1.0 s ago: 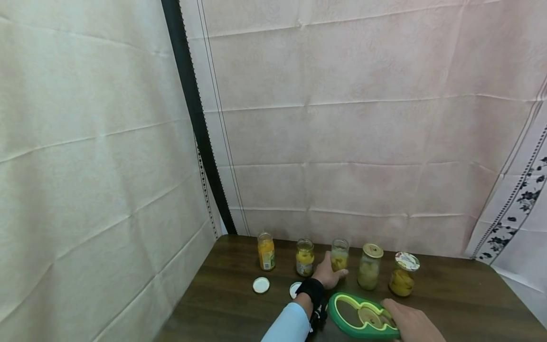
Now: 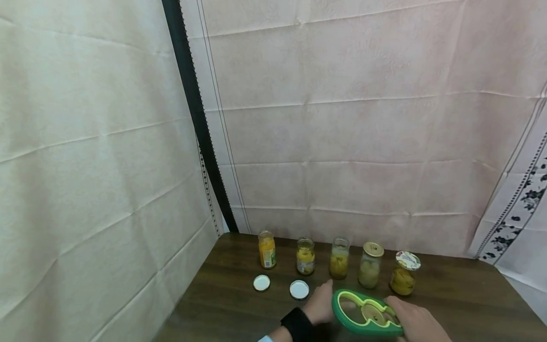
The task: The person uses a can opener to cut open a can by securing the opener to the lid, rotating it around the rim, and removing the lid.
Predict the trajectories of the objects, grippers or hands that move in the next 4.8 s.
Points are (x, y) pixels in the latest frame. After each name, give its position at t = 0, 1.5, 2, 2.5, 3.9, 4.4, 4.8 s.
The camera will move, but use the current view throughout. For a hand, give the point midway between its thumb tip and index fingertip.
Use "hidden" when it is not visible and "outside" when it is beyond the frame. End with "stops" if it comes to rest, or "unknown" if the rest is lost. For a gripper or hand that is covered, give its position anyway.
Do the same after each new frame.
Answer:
green jar opener: (367, 314) (360, 320) (360, 319) (365, 318) (381, 316) (385, 319) (387, 319)
gold lid with white underside: (373, 314) (367, 322) (367, 321) hidden (336, 326) stops
right hand: (379, 321) (371, 327) (371, 327) (376, 323) (394, 318) (397, 321) (399, 321)

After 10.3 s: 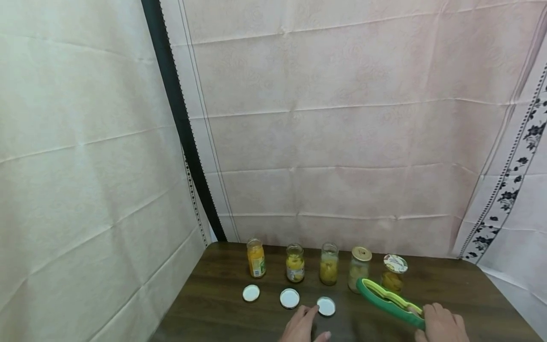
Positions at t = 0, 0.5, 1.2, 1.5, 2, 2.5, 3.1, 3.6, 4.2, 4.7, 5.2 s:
green jar opener: (391, 303) (393, 299) (395, 294) (393, 293) (391, 288) (388, 287) (363, 290) (344, 295) (340, 299) (340, 300) (342, 310)
glass jar of pale pickles: (357, 272) (357, 272) (358, 269) (359, 269) (357, 271) (338, 308) (330, 316) (334, 319) (333, 323) (333, 325) (338, 335)
gold lid with white underside: (362, 254) (362, 254) (361, 253) (362, 253) (361, 256) (340, 286) (337, 297) (345, 296) (345, 299) (345, 301) (347, 309)
left hand: (324, 320) (332, 315) (355, 270) (362, 266) (364, 269) (339, 294) (337, 308) (346, 311) (343, 309) (344, 312) (346, 321)

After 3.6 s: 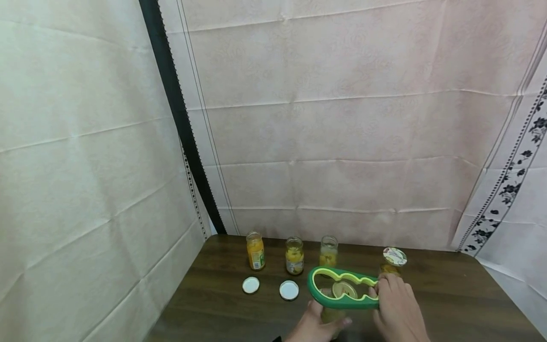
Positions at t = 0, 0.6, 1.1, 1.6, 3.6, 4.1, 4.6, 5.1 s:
green jar opener: (344, 289) (339, 293) (339, 294) (341, 304) (346, 322) (343, 320) stops
glass jar of pale pickles: (333, 313) (332, 317) (332, 319) (336, 329) hidden hidden (336, 333) (335, 331)
gold lid with white underside: (344, 291) (344, 294) (344, 296) (347, 304) (352, 322) (348, 319) stops
right hand: (372, 293) (366, 298) (368, 301) (369, 303) (365, 310) (362, 308) (361, 307) (366, 321)

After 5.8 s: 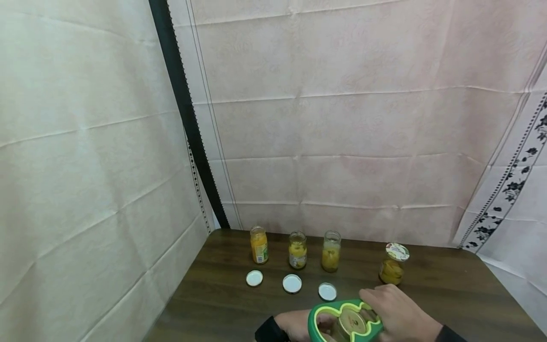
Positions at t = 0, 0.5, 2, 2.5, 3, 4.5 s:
green jar opener: (344, 322) (358, 309) (402, 305) stops
glass jar of pale pickles: (340, 333) (335, 333) (351, 281) (359, 265) (368, 254) (365, 257)
gold lid with white underside: (353, 321) (365, 306) (407, 307) (408, 308) (404, 309) (404, 307)
left hand: (342, 333) (341, 325) (353, 270) (360, 256) (364, 245) (364, 269)
right hand: (363, 319) (373, 312) (422, 319) (420, 319) (419, 320) (416, 321)

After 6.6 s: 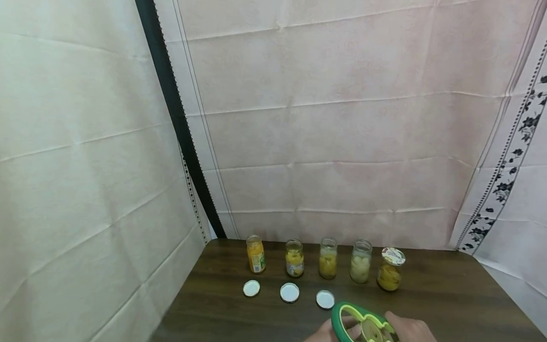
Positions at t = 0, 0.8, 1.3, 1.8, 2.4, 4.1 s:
green jar opener: hidden (365, 325) (392, 309) (393, 312) (400, 314) (398, 321)
gold lid with white underside: (372, 331) (371, 329) (347, 320) (339, 315) (352, 329) hidden
left hand: (363, 324) (363, 321) (347, 311) (339, 310) (354, 330) unknown

